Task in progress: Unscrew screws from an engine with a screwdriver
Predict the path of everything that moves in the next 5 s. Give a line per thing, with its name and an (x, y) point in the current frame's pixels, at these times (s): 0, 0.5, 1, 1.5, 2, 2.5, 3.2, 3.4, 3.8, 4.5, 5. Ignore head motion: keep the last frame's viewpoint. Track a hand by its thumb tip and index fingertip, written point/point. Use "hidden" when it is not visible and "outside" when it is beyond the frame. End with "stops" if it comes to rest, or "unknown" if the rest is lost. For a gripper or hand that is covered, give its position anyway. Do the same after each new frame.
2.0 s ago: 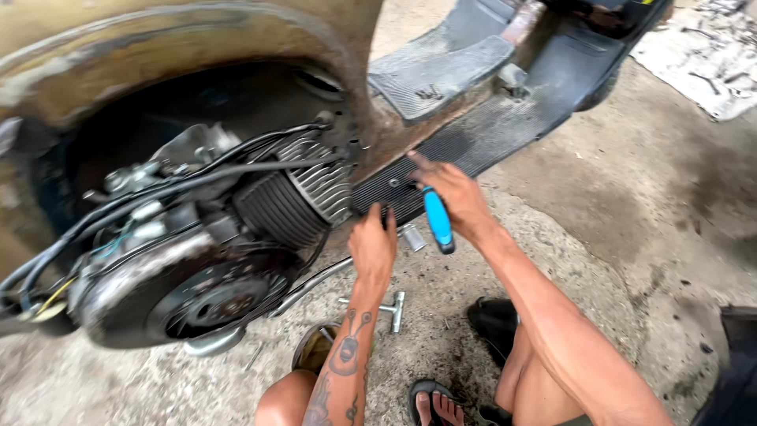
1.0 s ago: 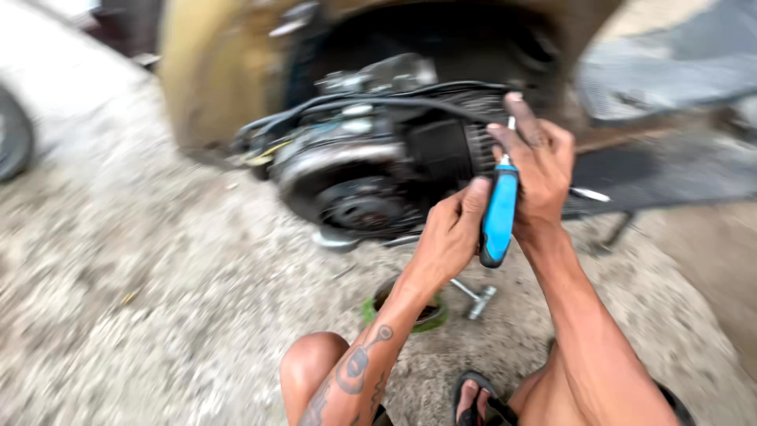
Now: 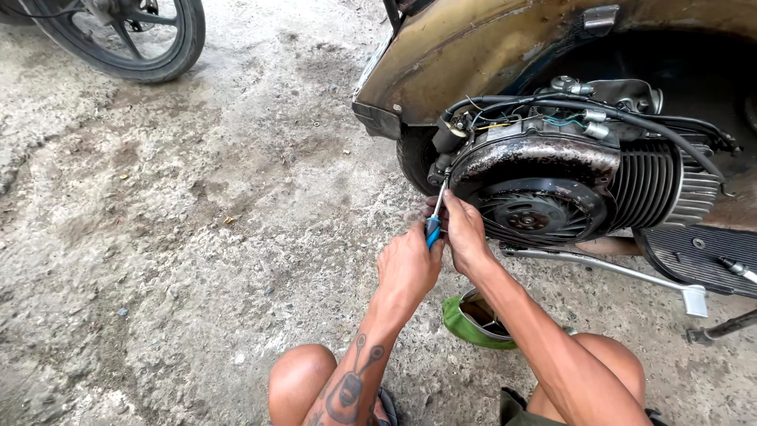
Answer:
left hand: (443, 244)/(429, 237) (446, 245)/(430, 236) (445, 231)/(436, 231) (446, 238)/(426, 226) (442, 232)/(435, 225) (461, 229)/(444, 229) (467, 246)/(434, 220) (452, 238)/(430, 215) (456, 231)/(432, 221) (459, 242)/(437, 225) (460, 235)/(432, 223)
right hand: (449, 191)/(427, 201) (445, 194)/(430, 198) (447, 192)/(430, 196) (438, 193)/(429, 201) (435, 189)/(432, 204) (441, 194)/(432, 198) (439, 194)/(435, 199) (436, 191)/(434, 199) (438, 193)/(437, 201) (433, 196)/(434, 204) (436, 190)/(434, 201)

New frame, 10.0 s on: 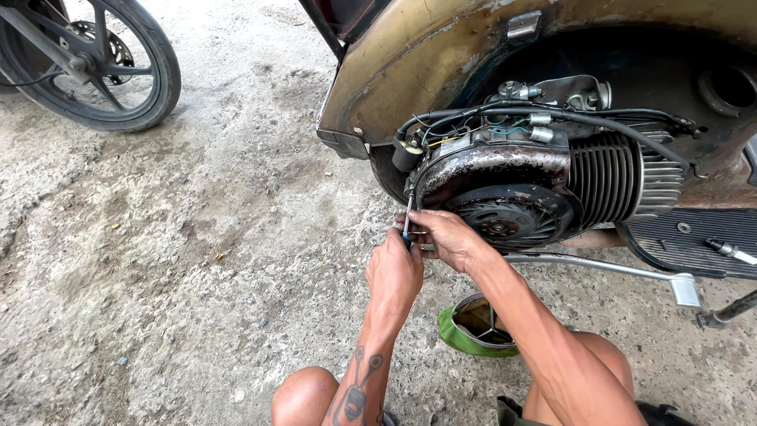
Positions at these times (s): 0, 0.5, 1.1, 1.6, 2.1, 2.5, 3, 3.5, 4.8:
right hand: (402, 208)/(405, 218) (401, 208)/(406, 221) (400, 213)/(404, 223) (401, 216)/(403, 227) (398, 217)/(404, 227) (401, 209)/(405, 224) (401, 212)/(404, 222) (403, 211)/(406, 224) (413, 195)/(405, 209)

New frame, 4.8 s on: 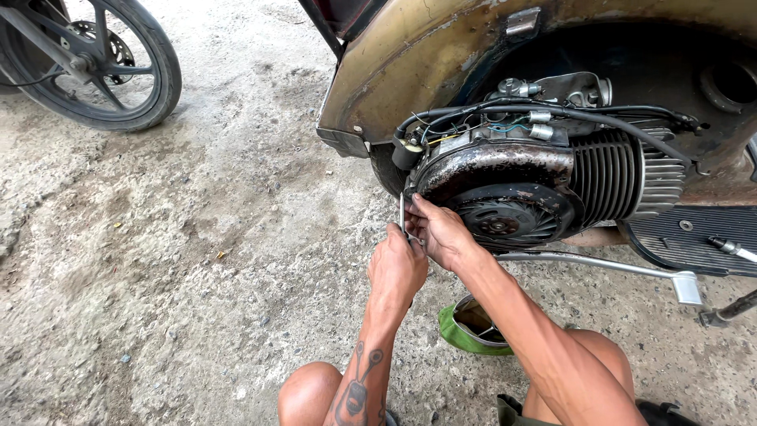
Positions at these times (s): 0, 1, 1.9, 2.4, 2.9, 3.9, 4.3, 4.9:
blue-handled screwdriver: (402, 226) (414, 211) (403, 210) (396, 209) (400, 211) (412, 207) (428, 210) (498, 220)
left hand: (413, 243)/(404, 240) (435, 207)/(420, 217) (425, 206)/(407, 190) (419, 210)/(404, 206) (423, 209)/(409, 202) (426, 212)/(413, 209) (447, 206)/(428, 205) (526, 214)/(528, 200)
right hand: (413, 192)/(405, 207) (421, 239)/(415, 242) (407, 271)/(420, 279) (394, 282)/(401, 284) (408, 288)/(409, 285) (532, 235)/(529, 215) (547, 216)/(538, 214) (528, 223)/(526, 221)

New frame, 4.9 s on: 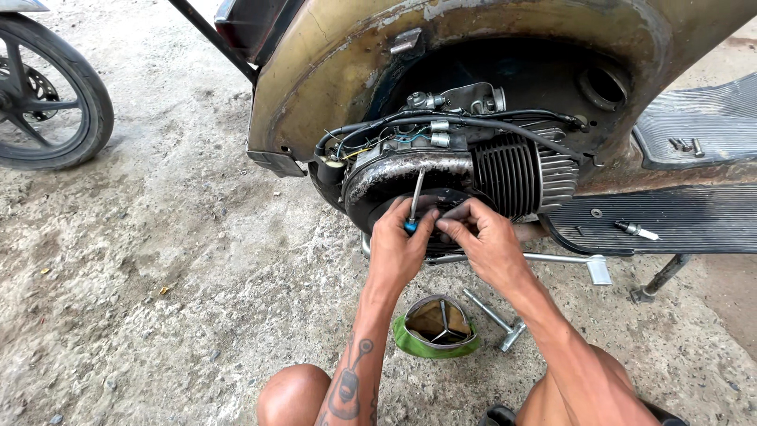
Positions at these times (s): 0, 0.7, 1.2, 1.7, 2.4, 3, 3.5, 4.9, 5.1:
blue-handled screwdriver: (412, 221) (395, 225) (395, 219) (398, 220) (423, 210) (428, 209) (429, 211) (356, 286) (363, 282)
small dark screw: (439, 217) (428, 213) (430, 208) (428, 203) hidden hidden (583, 236) stops
left hand: (436, 213)/(436, 200) (423, 213)/(426, 212) (422, 210)/(424, 209) (425, 205)/(429, 208) (445, 187)/(430, 199) (437, 184)/(432, 196) (437, 189)/(428, 194) (365, 301)/(361, 290) (373, 301)/(367, 286)
right hand: (443, 221)/(442, 220) (433, 207)/(432, 207) (440, 197)/(429, 201) (434, 204)/(432, 201) (547, 227)/(546, 217) (588, 243)/(585, 239) (502, 206)/(514, 230) (527, 182)/(523, 193) (502, 179)/(504, 201)

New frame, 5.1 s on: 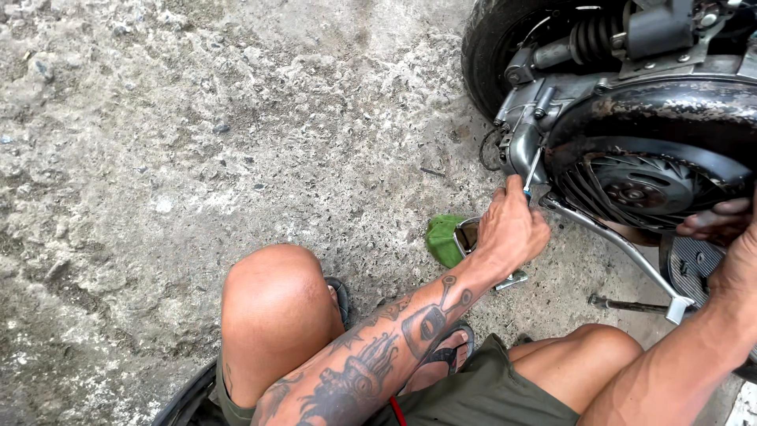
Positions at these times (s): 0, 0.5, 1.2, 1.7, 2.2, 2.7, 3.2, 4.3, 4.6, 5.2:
blue-handled screwdriver: (528, 189) (529, 194) (532, 190) (534, 226) (538, 229) (527, 225) (579, 219) (742, 259) (689, 244) (711, 258)
removable metal screwdriver shaft: hidden hidden hidden hidden hidden hidden hidden outside outside (700, 224)
left hand: (530, 220)/(526, 195) (527, 224)/(528, 201) (532, 196)/(530, 190) (550, 184)/(550, 196) (562, 191)/(557, 201) (544, 178)/(532, 185) (612, 175)/(584, 181) outside outside (688, 216)/(692, 214)
right hand: outside/(721, 210) outside/(713, 204) outside/(713, 207) (567, 207)/(519, 223) (559, 200)/(525, 229) (564, 199)/(521, 223) (564, 221)/(542, 232) outside/(685, 271) (672, 250)/(650, 245) (690, 263)/(700, 224)

